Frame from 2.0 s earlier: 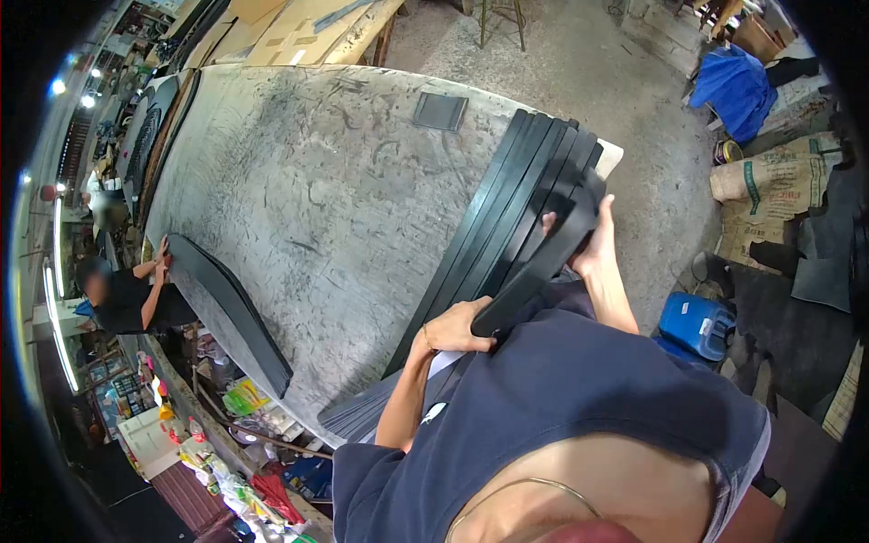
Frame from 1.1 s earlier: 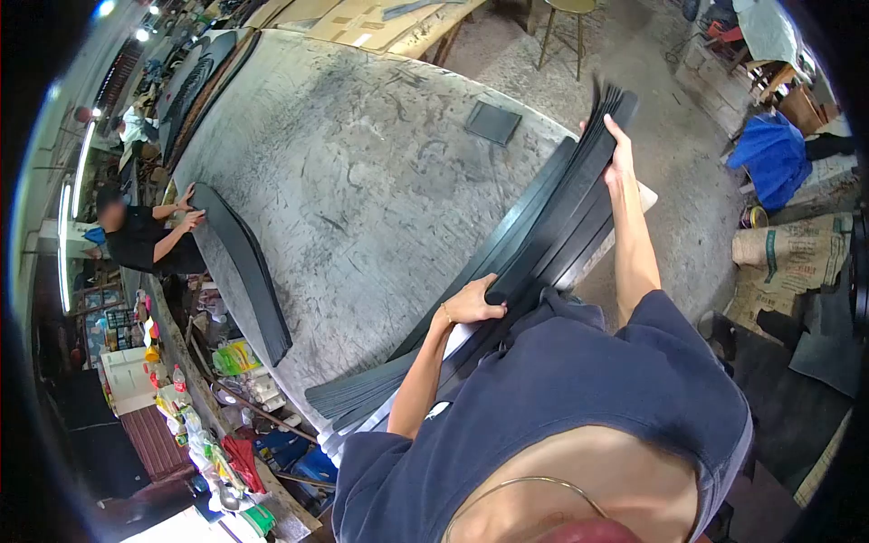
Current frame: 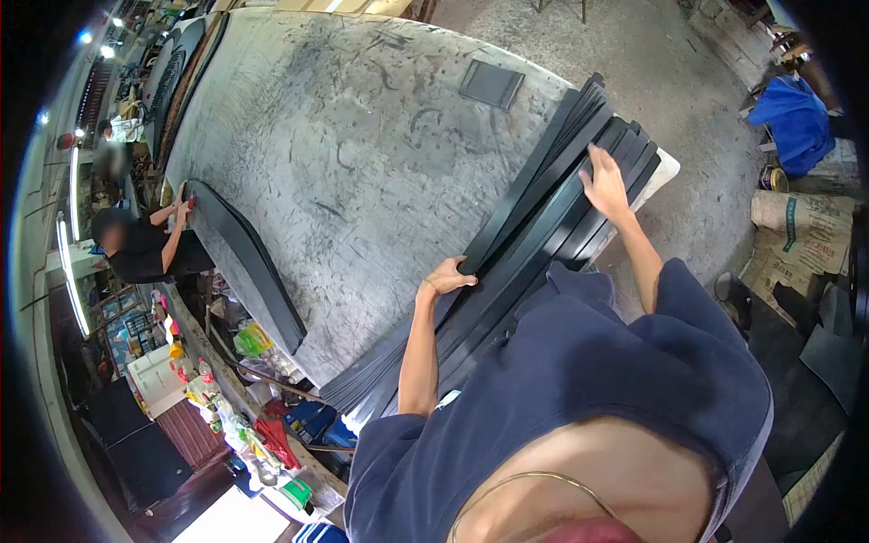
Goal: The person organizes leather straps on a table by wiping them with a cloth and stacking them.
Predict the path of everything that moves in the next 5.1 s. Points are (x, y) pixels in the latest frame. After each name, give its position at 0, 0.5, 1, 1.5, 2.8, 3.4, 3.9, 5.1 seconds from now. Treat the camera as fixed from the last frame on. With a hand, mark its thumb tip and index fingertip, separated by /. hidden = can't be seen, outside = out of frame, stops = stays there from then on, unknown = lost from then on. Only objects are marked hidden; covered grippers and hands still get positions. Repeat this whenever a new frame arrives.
bundle of black leather straps: (486, 248) (476, 242) (469, 238) (468, 241) (466, 232) (431, 282) (438, 281) (435, 275)
single black leather strap: hidden (413, 351) (417, 349) (416, 349) (442, 257) (408, 308) (413, 293) (400, 269)
left hand: (474, 284)/(466, 262) (469, 268)/(454, 258) (470, 268)/(453, 256) (469, 267)/(454, 255) (449, 265)/(429, 266) (396, 360)/(382, 358) (360, 391)/(354, 387) (352, 356)/(347, 354)
right hand: (580, 169)/(590, 150) (577, 231)/(572, 221) (579, 232)/(576, 223) (563, 193)/(547, 161) (519, 175)/(504, 158) (501, 174)/(491, 157) (492, 168)/(487, 164) (478, 149)/(474, 151)

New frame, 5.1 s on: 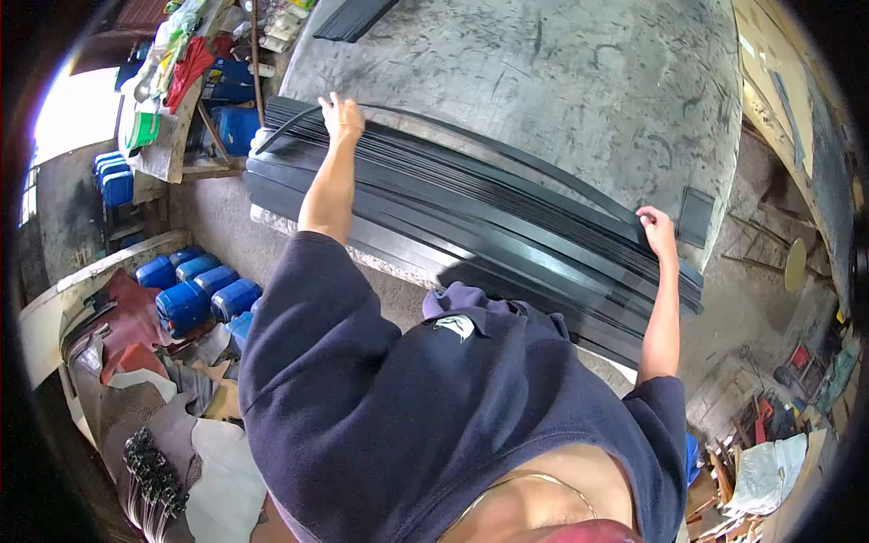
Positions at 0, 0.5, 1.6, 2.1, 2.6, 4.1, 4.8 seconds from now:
bundle of black leather straps: (489, 174) (489, 174) (529, 202) (539, 198) (541, 217) stops
single black leather strap: (500, 147) (468, 147) hidden hidden hidden hidden hidden
left hand: (352, 112)/(351, 103) (330, 113)/(320, 102) (426, 151)/(421, 136) (504, 199)/(504, 169) (491, 227)/(496, 193) unknown
right hand: (645, 218)/(641, 213) (635, 222)/(648, 232) (648, 239)/(661, 236) (641, 270)/(660, 259) (586, 299)/(613, 290) outside unknown

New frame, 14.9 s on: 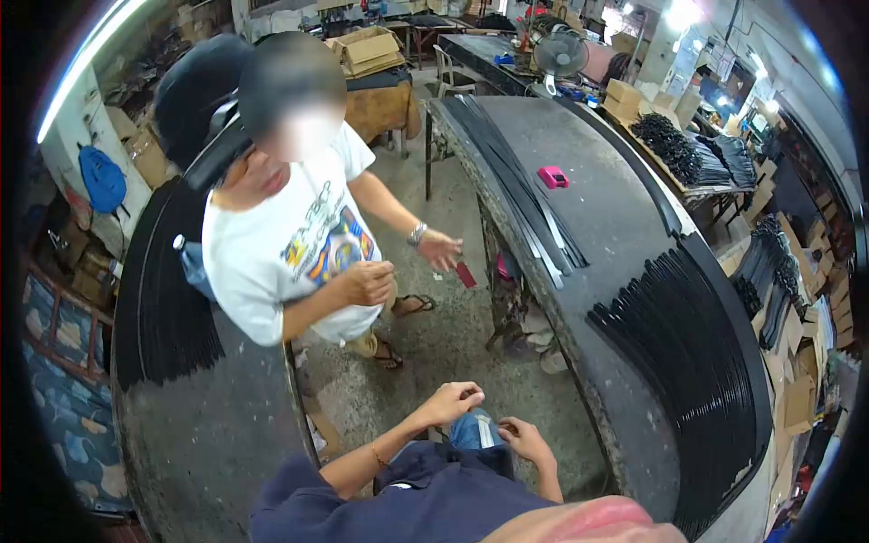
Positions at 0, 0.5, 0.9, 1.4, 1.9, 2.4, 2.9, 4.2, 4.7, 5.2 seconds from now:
left hand: (479, 395)/(477, 398) (478, 307)/(479, 311) (482, 273)/(481, 279) (469, 266)/(469, 271) (442, 263)/(443, 270) (460, 260)/(458, 266) (496, 252)/(494, 257) (521, 224)/(520, 229) (464, 16)/(467, 6) (413, 16)/(414, 7)
right hand: (498, 433)/(498, 425) (500, 302)/(498, 297) (501, 277)/(499, 273) (485, 283)/(491, 285) (484, 210)/(485, 208) (592, 50)/(588, 18) (638, 47)/(634, 15) (651, 76)/(651, 52) (592, 51)/(589, 31) (520, 32)/(516, 17)

